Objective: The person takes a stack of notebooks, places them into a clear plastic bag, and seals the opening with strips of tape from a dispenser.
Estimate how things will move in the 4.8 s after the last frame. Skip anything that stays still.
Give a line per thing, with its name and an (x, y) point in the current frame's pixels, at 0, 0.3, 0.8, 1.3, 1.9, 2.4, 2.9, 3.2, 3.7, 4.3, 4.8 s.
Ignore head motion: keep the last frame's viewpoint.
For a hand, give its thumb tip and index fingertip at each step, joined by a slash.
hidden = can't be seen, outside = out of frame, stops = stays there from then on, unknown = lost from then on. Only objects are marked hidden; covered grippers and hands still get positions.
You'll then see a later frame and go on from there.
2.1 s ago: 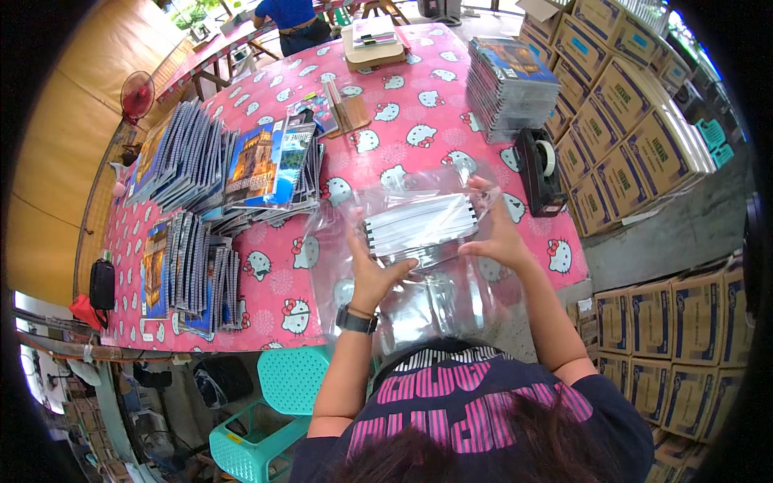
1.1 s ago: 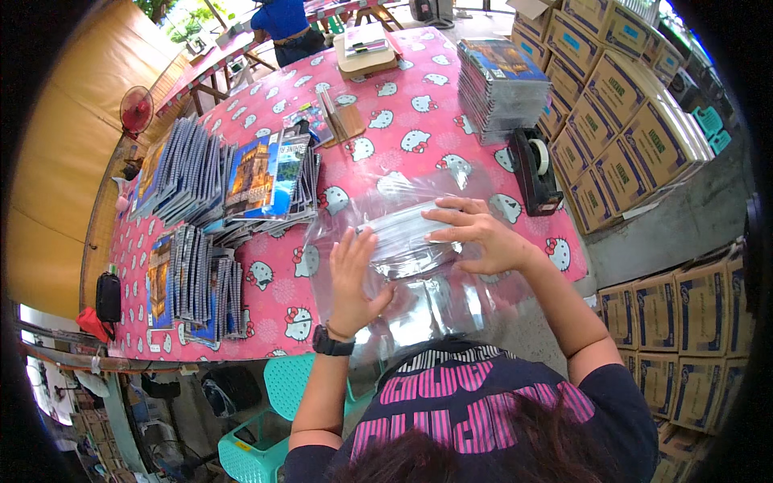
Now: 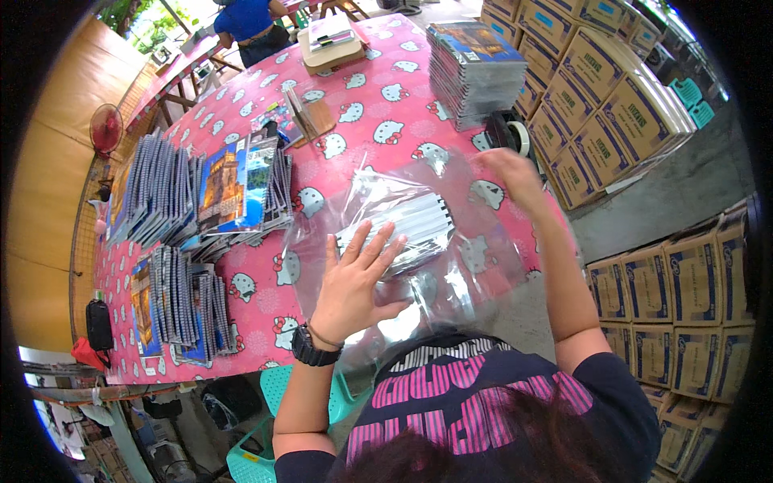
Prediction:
left hand: (401, 306)/(404, 238) (402, 308)/(405, 240) (396, 305)/(406, 244) (388, 280)/(391, 227) (390, 271)/(331, 193) (390, 255)/(389, 228) (391, 249)/(385, 237) (383, 219)/(367, 209) (438, 259)/(419, 218) (437, 270)/(425, 210) (437, 271)/(427, 210)
right hand: (489, 157)/(478, 157) (535, 171)/(541, 176) (504, 192)/(505, 202) (462, 217)/(468, 185) (404, 205)/(382, 164) (422, 257)/(395, 188) (420, 244)/(403, 217) (405, 224)/(410, 212) (377, 195)/(392, 201) (543, 167)/(544, 168) (410, 165)/(417, 176)

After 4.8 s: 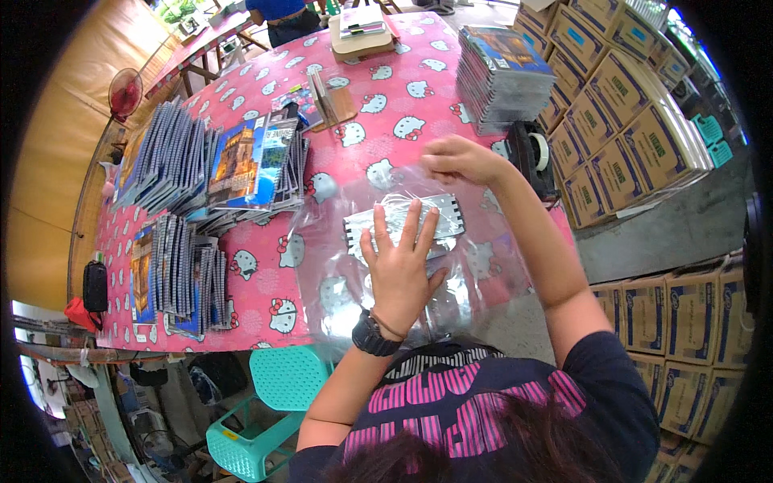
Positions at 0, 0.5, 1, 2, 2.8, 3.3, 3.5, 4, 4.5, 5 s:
plastic-wrapped stack of spiral notebooks: (406, 228) (408, 224) (416, 229) (400, 260) (398, 269) (395, 262) (388, 258) (391, 267) (402, 256) (401, 257)
left hand: (439, 272)/(436, 211) (428, 244)/(420, 169) (370, 273)/(350, 216) (343, 239)/(355, 234) (346, 179)/(350, 166) (369, 301)/(364, 287) (333, 302)/(318, 272) (388, 331)/(385, 264) (383, 324)/(409, 261) (383, 322)/(408, 262)
right hand: (423, 164)/(428, 175) (450, 190)/(457, 197) (460, 227)/(454, 188) (436, 216)/(436, 213) (416, 174)/(426, 162) (441, 294)/(429, 258) (450, 286)/(419, 262) (458, 301)/(404, 279) (563, 166)/(563, 164) (543, 206)/(542, 215)

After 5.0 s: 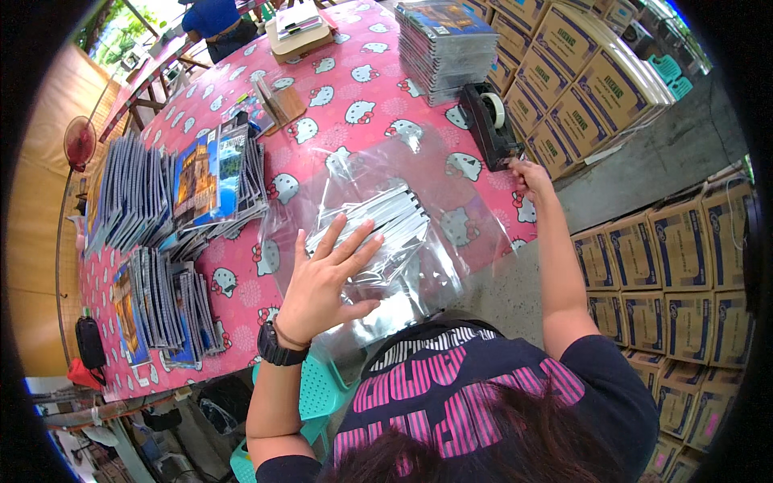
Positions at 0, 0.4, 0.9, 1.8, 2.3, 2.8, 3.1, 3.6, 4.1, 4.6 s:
plastic-wrapped stack of spiral notebooks: (372, 237) (372, 252) (362, 245) (362, 250) (359, 239) (355, 233) (360, 235) (358, 213) (365, 227) (376, 226)
left hand: (369, 307)/(381, 240) (368, 308)/(383, 240) (385, 255)/(384, 234) (359, 265)/(340, 219) (360, 254)/(361, 239) (356, 251)/(360, 236) (357, 250)/(351, 238) (347, 194)/(339, 188) (395, 283)/(364, 249) (385, 270)/(337, 248)
right hand: (508, 163)/(509, 172) (353, 237)/(373, 221) (405, 243)/(397, 223) (401, 241)/(369, 217) (400, 240)/(388, 238) (387, 232)/(381, 225) (387, 237)/(389, 224) (355, 186)/(361, 177) (396, 274)/(400, 254) (517, 135)/(521, 136)

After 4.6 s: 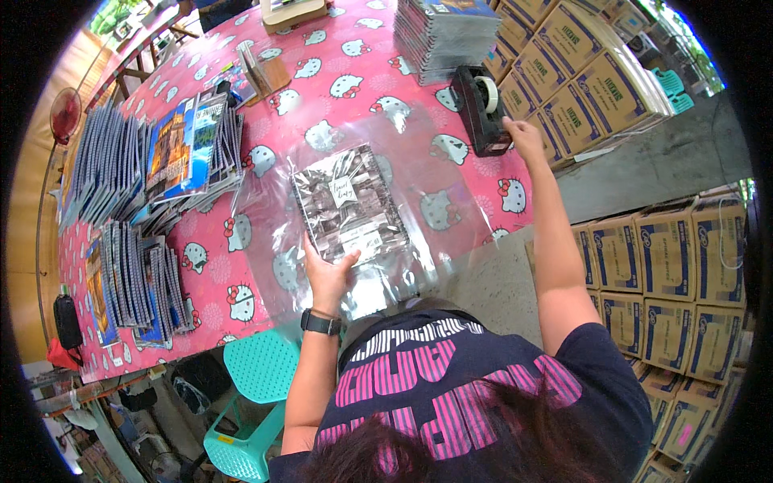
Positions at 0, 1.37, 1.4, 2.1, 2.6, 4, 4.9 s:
plastic-wrapped stack of spiral notebooks: (350, 205) (371, 170) (392, 176) outside outside stops
stack of spiral notebooks with tower cover: (174, 149) (174, 149) (174, 149) (174, 149) (168, 169) (169, 149) (192, 167)
left hand: (359, 251)/(309, 227) (366, 222)/(345, 182) (367, 221)/(357, 179) (307, 239)/(285, 205) (249, 258)/(225, 247) (245, 297)/(227, 288) (192, 271)/(176, 263)
right hand: (506, 121)/(510, 123) (423, 175)/(423, 161) (447, 161)/(427, 157) outside (210, 143)/(223, 144) (181, 126)/(189, 127) (222, 149)/(230, 140)

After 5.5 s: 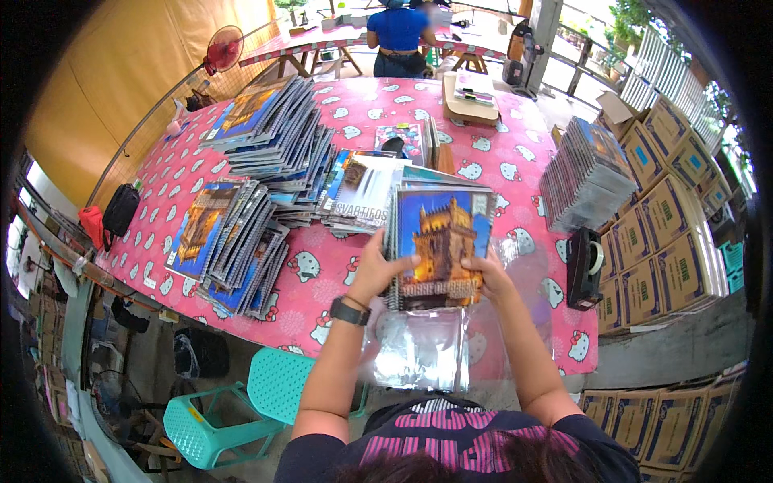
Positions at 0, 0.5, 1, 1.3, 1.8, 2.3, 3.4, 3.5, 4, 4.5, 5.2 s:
stack of spiral notebooks with tower cover: (441, 246) (398, 230) (487, 299) (476, 308) (501, 311) (495, 326) (475, 304) stops
left hand: (414, 255)/(400, 228) (383, 233)/(357, 203) (455, 334)/(443, 279) (443, 338)/(433, 306) (455, 305)/(438, 261) (459, 342)/(448, 304) (427, 285)/(420, 284) (419, 285)/(418, 285) (457, 313)/(423, 281) (452, 311)/(428, 283) (454, 314)/(428, 284)
right hand: (462, 260)/(457, 238) (430, 240)/(439, 206) (489, 330)/(496, 302) (470, 339)/(479, 312) (514, 316)/(506, 297) (491, 340)/(504, 307) (539, 323)/(540, 326) (514, 317)/(520, 321) (464, 317)/(471, 321) (476, 295)/(481, 276) (508, 370)/(508, 360)

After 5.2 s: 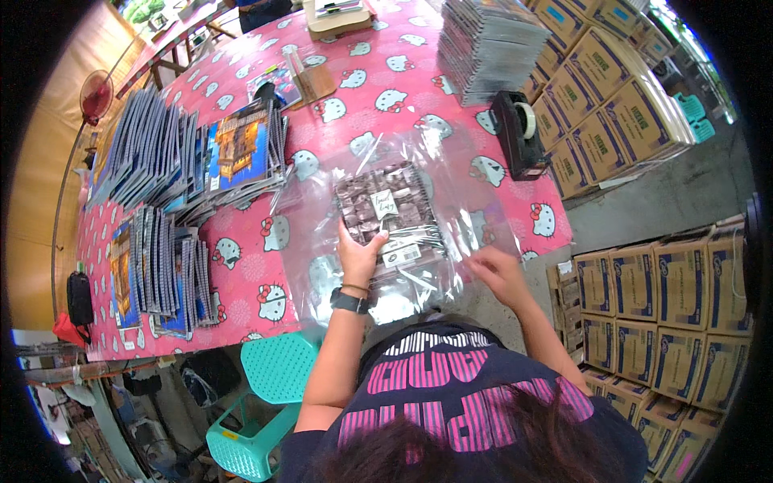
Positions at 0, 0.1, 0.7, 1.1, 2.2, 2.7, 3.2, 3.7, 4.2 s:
clear plastic sheet: (386, 227) (393, 223) (385, 226) (382, 226) (380, 230) (364, 234) (392, 219) (395, 219) (385, 226)
left hand: (387, 233)/(350, 211) (388, 231)/(352, 209) (357, 221)/(351, 213) (347, 225)/(347, 212) (309, 246)/(301, 239) (322, 272)/(314, 256) (378, 226)/(357, 211) (365, 230)/(348, 213) (353, 200)/(346, 175)
right hand: (469, 273)/(466, 261) (452, 237)/(451, 220) (429, 212)/(431, 206) (411, 231)/(432, 193) (392, 234)/(397, 195) (379, 234)/(376, 216) (373, 220)/(382, 220) (378, 221)/(384, 221) (385, 220)/(385, 225)

